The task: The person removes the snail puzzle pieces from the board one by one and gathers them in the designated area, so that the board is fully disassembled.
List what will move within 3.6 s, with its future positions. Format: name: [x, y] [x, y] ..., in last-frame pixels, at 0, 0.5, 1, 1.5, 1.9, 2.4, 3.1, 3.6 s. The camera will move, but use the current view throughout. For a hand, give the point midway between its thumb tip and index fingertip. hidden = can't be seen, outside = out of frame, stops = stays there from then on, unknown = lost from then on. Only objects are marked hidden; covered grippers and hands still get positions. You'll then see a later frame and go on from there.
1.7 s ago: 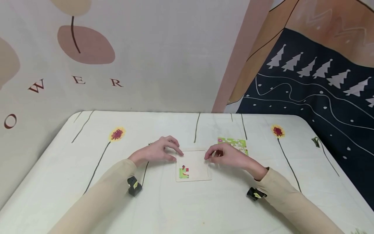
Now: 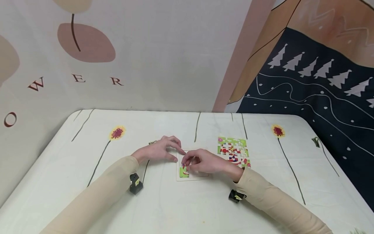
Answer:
green and red corner puzzle piece: [183, 172] [184, 171] [189, 171] [200, 167] [209, 163] [219, 159] [222, 159] hidden
right hand: [180, 167] [179, 167] [184, 165] [196, 160] [206, 156] [216, 154] [219, 154] unknown

